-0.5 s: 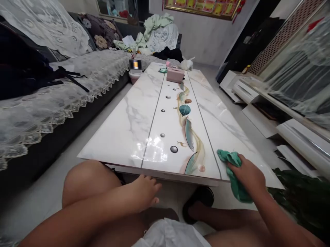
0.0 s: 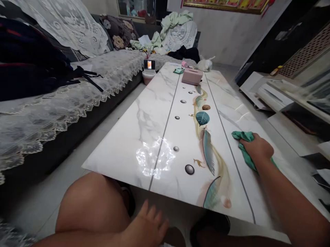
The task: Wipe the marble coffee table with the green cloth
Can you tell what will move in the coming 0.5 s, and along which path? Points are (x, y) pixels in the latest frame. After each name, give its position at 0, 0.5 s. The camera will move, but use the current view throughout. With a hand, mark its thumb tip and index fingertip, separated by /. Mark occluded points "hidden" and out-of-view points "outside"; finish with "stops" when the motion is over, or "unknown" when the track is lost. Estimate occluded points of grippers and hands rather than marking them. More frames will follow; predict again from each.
green cloth: (246, 145) (234, 138)
left hand: outside/(167, 222) (151, 246)/(164, 233)
right hand: (240, 137)/(249, 135) (229, 133)/(231, 131)

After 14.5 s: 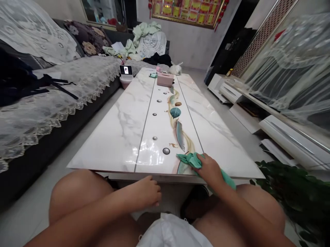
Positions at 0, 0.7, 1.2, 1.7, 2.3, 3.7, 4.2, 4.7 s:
green cloth: (195, 163) (192, 119) (199, 114) (204, 124) (208, 142) (214, 129) (214, 117) (224, 125)
right hand: (196, 164)/(194, 158) (186, 117)/(189, 114) (194, 108)/(198, 108) (200, 117)/(201, 117) (203, 140)/(203, 136) (213, 128)/(213, 127) (212, 117)/(212, 114) (224, 125)/(224, 125)

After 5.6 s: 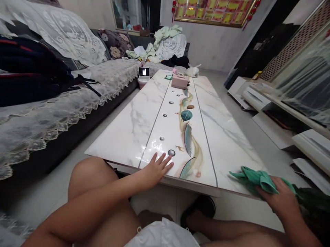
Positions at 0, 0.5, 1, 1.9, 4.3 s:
green cloth: (259, 181) (235, 167) (229, 146) (211, 117) (162, 165)
left hand: (162, 174)/(172, 164) (163, 179)/(172, 164) (162, 192)/(170, 172) unknown
right hand: (256, 182)/(259, 182) (225, 164)/(228, 164) (221, 144)/(224, 143) (204, 115)/(208, 115) (162, 176)/(159, 160)

